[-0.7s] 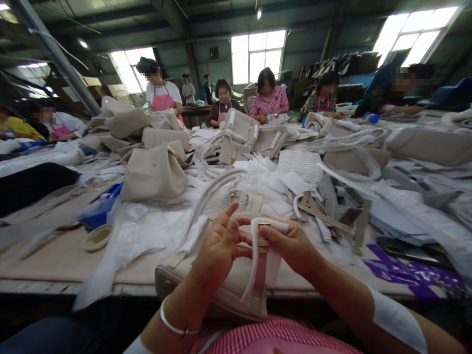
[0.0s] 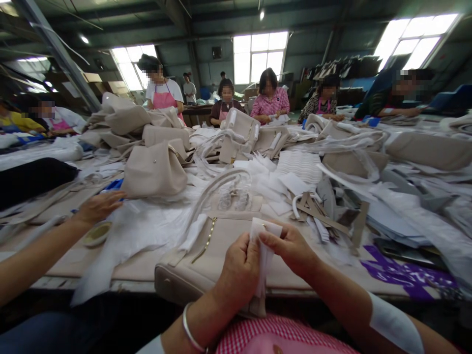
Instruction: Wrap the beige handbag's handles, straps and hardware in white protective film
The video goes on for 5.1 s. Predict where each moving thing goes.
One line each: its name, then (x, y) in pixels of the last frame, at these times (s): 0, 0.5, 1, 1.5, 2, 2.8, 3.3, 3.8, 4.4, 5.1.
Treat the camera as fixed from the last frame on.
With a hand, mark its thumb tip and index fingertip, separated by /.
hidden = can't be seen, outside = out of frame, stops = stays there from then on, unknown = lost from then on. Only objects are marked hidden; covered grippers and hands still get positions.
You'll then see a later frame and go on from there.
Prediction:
beige handbag with gold zipper and wrapped handles: (210, 261) (209, 261) (208, 262) (206, 263) (208, 262) (228, 237) (230, 236) (233, 235) (209, 256) (203, 256)
small white protective film piece: (262, 246) (260, 249) (257, 251) (253, 249) (258, 256) (263, 246) (263, 244) (263, 242) (263, 241) (256, 240)
left hand: (259, 235)/(264, 249) (258, 240)/(265, 247) (259, 246)/(263, 241) (251, 247)/(251, 253) (261, 256)/(268, 251) (267, 248)/(263, 262) unknown
right hand: (261, 231)/(263, 242) (276, 246)/(260, 211) (255, 243)/(260, 248) (258, 250)/(259, 254) (263, 258)/(251, 243) (282, 218)/(276, 229) (354, 191)/(351, 195) (355, 222)/(359, 227) (262, 237)/(268, 251) (262, 248)/(259, 247)

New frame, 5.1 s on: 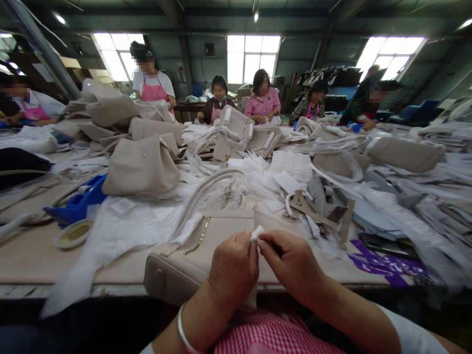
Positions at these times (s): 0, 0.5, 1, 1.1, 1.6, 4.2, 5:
beige handbag with gold zipper and wrapped handles: (201, 254) (201, 255) (202, 256) (203, 255) (203, 255) (223, 226) (200, 253)
small white protective film piece: (255, 236) (250, 241) (255, 238) (259, 241) (262, 246) (255, 229) (262, 229)
left hand: (253, 244)/(256, 245) (255, 239)/(257, 249) (258, 240)/(267, 240) (258, 244)/(270, 244) (254, 267)/(254, 281) (251, 243)/(246, 257) (253, 250)/(254, 235)
right hand: (261, 244)/(258, 243) (253, 233)/(259, 238) (259, 234)/(258, 244) (263, 231)/(263, 241) (273, 233)/(269, 243) (345, 215)/(351, 221) (257, 241)/(263, 253)

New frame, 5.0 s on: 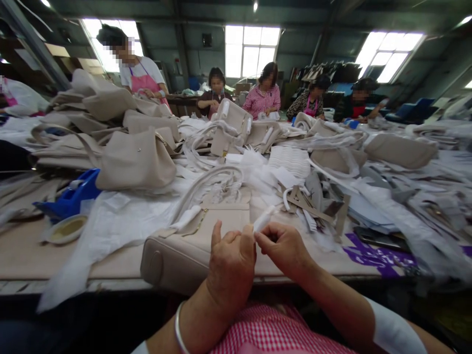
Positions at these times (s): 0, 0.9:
left hand: (252, 243)/(253, 228) (250, 237)/(256, 243)
right hand: (255, 233)/(261, 245) (248, 237)/(252, 241)

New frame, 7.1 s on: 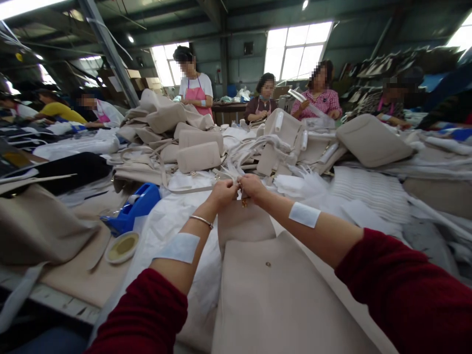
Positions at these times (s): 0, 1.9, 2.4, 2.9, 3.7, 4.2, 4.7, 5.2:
beige flap handbag with long straps: (269, 290) hidden (450, 352) (399, 311) (318, 268) (276, 264) (268, 280) (278, 275)

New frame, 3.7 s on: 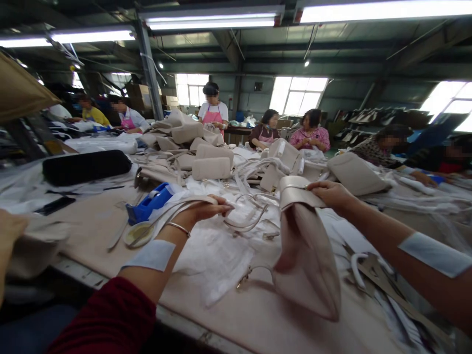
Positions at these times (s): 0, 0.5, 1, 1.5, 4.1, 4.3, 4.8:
beige flap handbag with long straps: (306, 251) (276, 248) (269, 258) (275, 261) (381, 338) (370, 346) outside
left hand: (231, 208)/(227, 215) (214, 203)/(214, 211) (222, 208)/(221, 217) (205, 201)/(203, 207) (384, 221)/(357, 236) (332, 208)/(313, 216) (452, 98)/(444, 136)
right hand: (311, 189)/(307, 188) (248, 203)/(245, 202) (211, 216)/(216, 223) (241, 220)/(244, 227) (402, 295)/(385, 284) unknown

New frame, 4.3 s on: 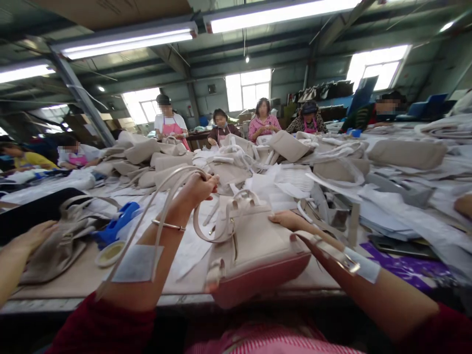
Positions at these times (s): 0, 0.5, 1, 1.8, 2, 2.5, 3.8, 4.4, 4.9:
beige flap handbag with long straps: (257, 248) (251, 242) (253, 230) (256, 259) (254, 258) (256, 252) (255, 264) (254, 264) (251, 259)
left hand: (225, 176)/(219, 186) (172, 116)/(196, 127) (293, 256)/(293, 243) (249, 218)/(249, 226) (233, 208)/(235, 211) (254, 205)/(254, 205) (241, 240)/(247, 237) (244, 227)/(242, 238) (232, 242)/(235, 252)

